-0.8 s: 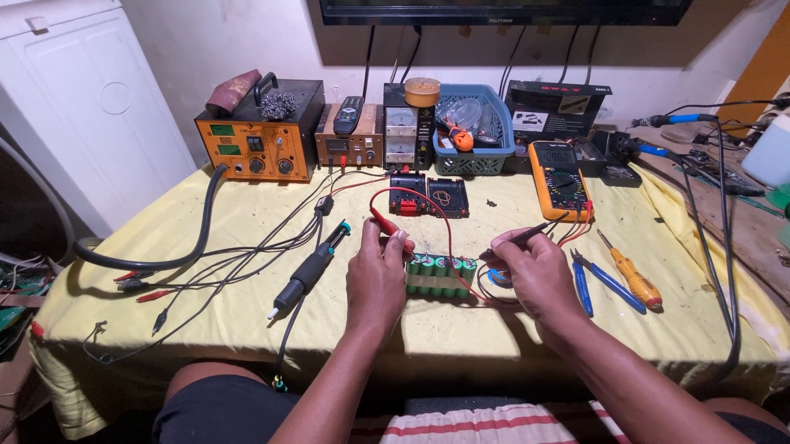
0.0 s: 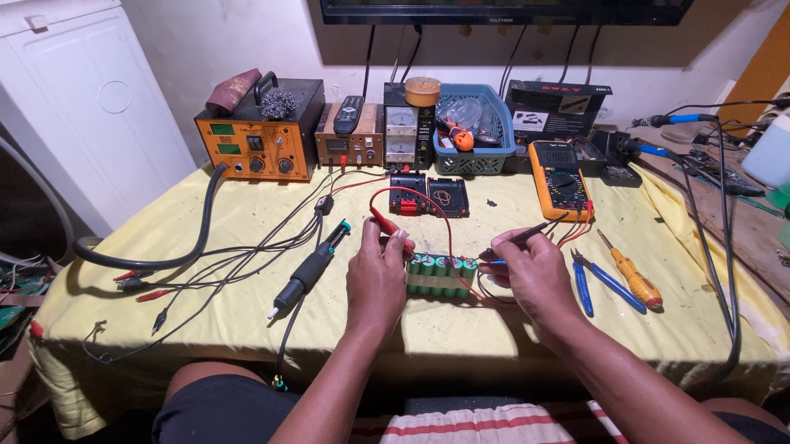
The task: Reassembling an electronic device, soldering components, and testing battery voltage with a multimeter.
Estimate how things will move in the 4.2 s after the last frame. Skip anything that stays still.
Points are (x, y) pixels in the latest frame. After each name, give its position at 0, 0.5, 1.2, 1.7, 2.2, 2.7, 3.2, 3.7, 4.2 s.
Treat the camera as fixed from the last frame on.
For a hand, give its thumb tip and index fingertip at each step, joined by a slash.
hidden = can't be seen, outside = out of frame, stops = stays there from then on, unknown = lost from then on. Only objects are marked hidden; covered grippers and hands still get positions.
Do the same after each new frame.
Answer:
black multimeter probe: (516, 241) (515, 240) (514, 241) (515, 241) (512, 236) (486, 234) (482, 235) (480, 236) (474, 237)
right hand: (493, 242)/(494, 241) (492, 243)/(495, 243) (490, 245)/(493, 243) (492, 246)/(494, 243) (488, 238)/(490, 237) (458, 241)/(461, 233) (456, 245)/(456, 234) (452, 245)/(453, 235) (452, 250)/(452, 239)

